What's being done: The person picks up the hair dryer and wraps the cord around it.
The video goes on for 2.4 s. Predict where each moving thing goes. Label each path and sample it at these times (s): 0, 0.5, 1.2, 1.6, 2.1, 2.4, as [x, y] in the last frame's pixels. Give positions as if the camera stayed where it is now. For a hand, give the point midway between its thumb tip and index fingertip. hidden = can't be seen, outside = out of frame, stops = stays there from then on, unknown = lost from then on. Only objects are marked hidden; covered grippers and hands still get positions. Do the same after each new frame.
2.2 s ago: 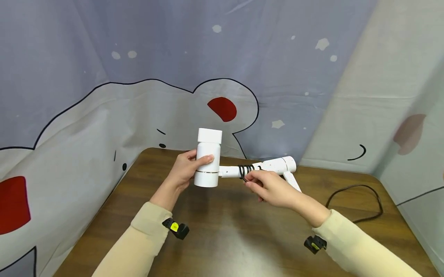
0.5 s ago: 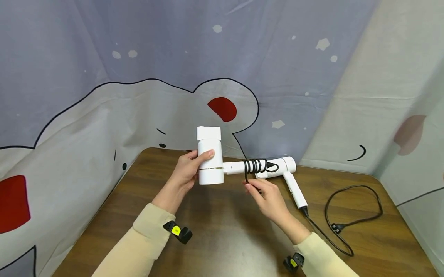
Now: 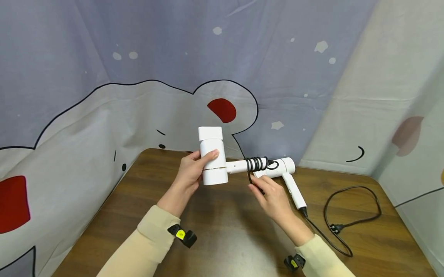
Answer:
white hair dryer with black cord: [215, 163] [218, 165] [222, 168] [226, 171] [228, 175] [229, 176]
left hand: [215, 152] [218, 153] [221, 154] [224, 157] [225, 163] [225, 165]

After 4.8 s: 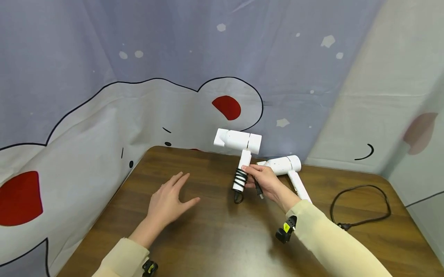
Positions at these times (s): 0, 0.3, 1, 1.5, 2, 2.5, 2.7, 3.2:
white hair dryer with black cord: [243, 143] [232, 151] [220, 158] [217, 159] stops
left hand: [195, 185] [189, 192] [187, 195] [187, 195] [189, 196] [198, 191] [204, 186] [220, 180]
right hand: [241, 167] [231, 173] [219, 177] [217, 178] [221, 178] [230, 172] [238, 172] [274, 167]

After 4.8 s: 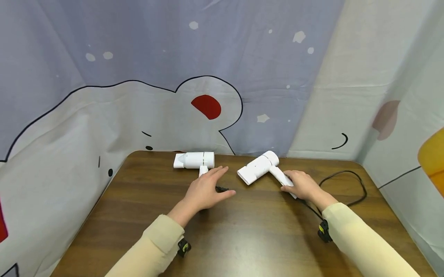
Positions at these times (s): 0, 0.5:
left hand: [231, 178] [233, 167]

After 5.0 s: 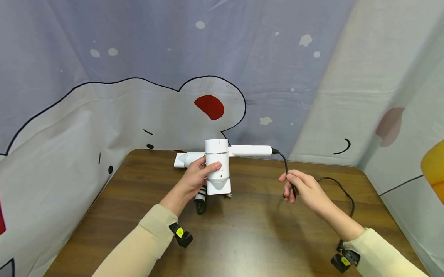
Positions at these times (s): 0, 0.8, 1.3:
right hand: [281, 177] [275, 183] [265, 186]

